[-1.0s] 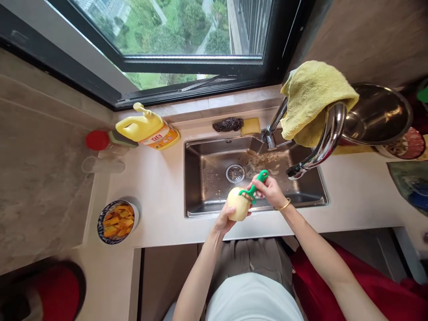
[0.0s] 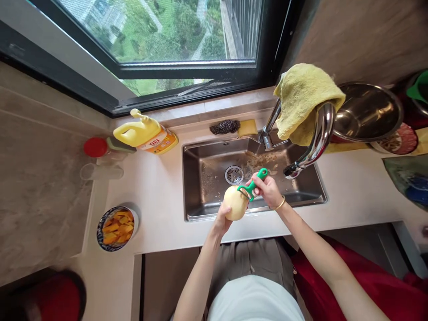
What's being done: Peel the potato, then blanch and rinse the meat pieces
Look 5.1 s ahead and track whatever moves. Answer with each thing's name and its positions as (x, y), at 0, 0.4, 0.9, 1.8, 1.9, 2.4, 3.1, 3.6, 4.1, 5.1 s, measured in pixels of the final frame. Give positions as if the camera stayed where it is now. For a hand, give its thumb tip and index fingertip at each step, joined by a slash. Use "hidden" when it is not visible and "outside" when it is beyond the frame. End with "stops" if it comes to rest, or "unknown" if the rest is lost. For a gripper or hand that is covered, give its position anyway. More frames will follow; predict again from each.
peeled potato: (235, 202) (236, 206) (235, 206) (236, 203) (236, 202) (238, 206) (238, 215) (236, 209) (241, 206) (236, 206)
green vegetable peeler: (253, 184) (251, 189) (253, 177) (263, 181) (258, 189) (254, 185) (259, 176) (262, 180) (257, 185) (252, 193)
left hand: (232, 207)/(239, 193) (235, 212)/(239, 195) (232, 209)/(237, 196) (226, 205)/(239, 197) (229, 202)/(239, 195) (230, 208)/(242, 199) (231, 216)/(241, 201) (243, 218)/(235, 196) (244, 219)/(236, 197) (240, 214)/(234, 194)
right hand: (256, 177)/(254, 181) (252, 180)/(252, 183) (252, 176)/(253, 178) (263, 177)/(259, 180) (259, 184)/(256, 186) (256, 177)/(254, 181) (255, 170)/(256, 174) (259, 171)/(258, 179) (258, 176)/(255, 182) (252, 188)/(251, 191)

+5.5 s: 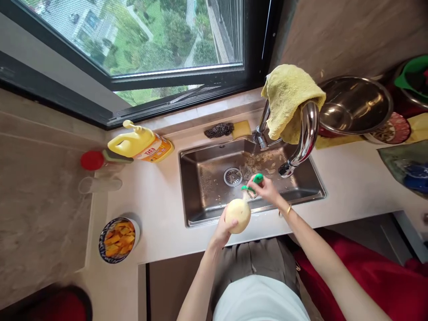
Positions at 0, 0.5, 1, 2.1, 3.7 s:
peeled potato: (237, 216) (233, 206) (238, 212) (235, 201) (252, 192)
green vegetable peeler: (253, 185) (253, 184) (246, 195) (279, 152) (263, 180)
left hand: (238, 222)/(237, 203) (231, 210)/(233, 197) (240, 220)/(239, 200) (227, 198)/(240, 196) (255, 192)/(251, 183)
right hand: (252, 184)/(253, 185) (251, 179)/(251, 182) (245, 188)/(246, 188) (271, 153)/(273, 154) (260, 179)/(262, 176)

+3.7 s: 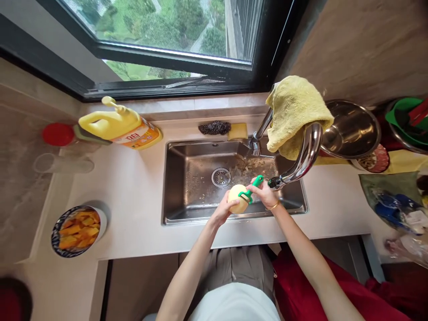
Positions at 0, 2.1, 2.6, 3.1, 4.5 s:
peeled potato: (238, 199) (233, 193) (255, 191) (233, 187) (301, 214)
green vegetable peeler: (251, 189) (262, 186) (271, 164) hidden (253, 183)
left hand: (240, 201)/(239, 189) (230, 189)/(238, 187) (257, 190)/(255, 184) (240, 196)/(234, 181) (346, 256)/(333, 225)
right hand: (248, 188)/(251, 184) (270, 184)/(270, 184) (269, 162)/(269, 162) (264, 184)/(263, 181) outside

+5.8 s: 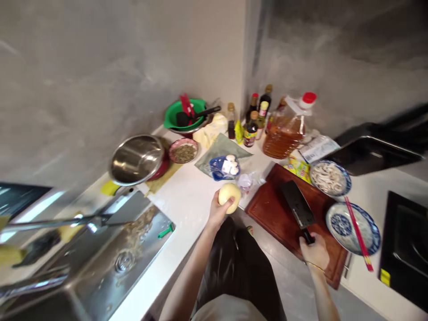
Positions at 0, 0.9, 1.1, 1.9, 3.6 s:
peeled potato: (229, 197) (192, 191) (184, 190) stops
black cleaver: (298, 209) (318, 209) (368, 211) (385, 223) (252, 167)
crumpled clear plastic bag: (248, 183) (248, 183) (248, 183) (248, 183) (235, 166)
right hand: (303, 236)/(310, 234) (320, 242)/(322, 238) (353, 241)/(361, 240) (359, 245)/(357, 236) (236, 182)/(238, 176)

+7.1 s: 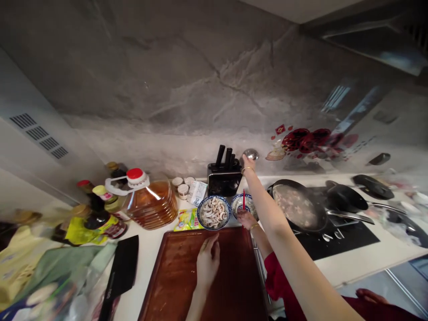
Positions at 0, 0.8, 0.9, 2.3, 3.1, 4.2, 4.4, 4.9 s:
steel slotted ladle: (249, 158) (299, 179) (293, 189) (306, 236) (297, 240) (328, 204) (327, 201) (326, 205)
left hand: (217, 243)/(220, 235) (271, 220)/(272, 220) (272, 232)/(273, 231) (301, 273)/(298, 269) (295, 251)/(293, 256) (288, 265)/(287, 265) (283, 267)/(283, 267) (274, 263)/(275, 263)
right hand: (245, 150)/(243, 155) (304, 172)/(296, 165) (294, 193)/(292, 181) (312, 256)/(307, 260) (355, 234)/(335, 228) (348, 228)/(340, 221) (330, 208)/(323, 204) (335, 207)/(332, 206)

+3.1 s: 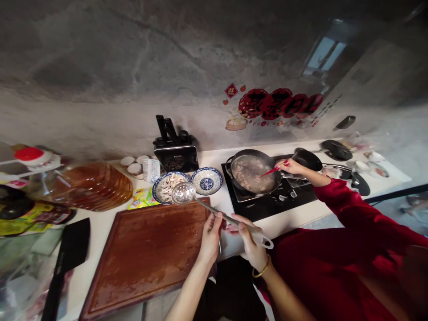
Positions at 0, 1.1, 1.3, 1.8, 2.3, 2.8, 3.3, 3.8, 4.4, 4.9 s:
steel slotted ladle: (204, 205) (256, 167) (265, 165) (269, 169) (265, 180) (262, 185) (264, 176) (251, 169) (214, 190) (253, 166)
scoop of blanched meat pieces: hidden hidden hidden hidden hidden hidden (246, 169) (228, 164) (198, 183) (200, 183)
left hand: (222, 213)/(223, 218) (215, 226)/(220, 226) (212, 228)/(216, 228) (206, 226)/(211, 226) (207, 228)/(212, 228) (209, 228)/(214, 228) (210, 227)/(215, 227) (208, 225)/(214, 225) (199, 228)/(204, 228) (206, 225)/(211, 224)
right hand: (264, 193)/(254, 189) (275, 188)/(271, 182) (271, 172)/(266, 169) (278, 170)/(278, 169) (279, 185)/(278, 183) (286, 179)/(287, 182) (293, 176)/(296, 179) (280, 167)/(280, 169) (225, 206)/(216, 203) (273, 182)/(271, 178)

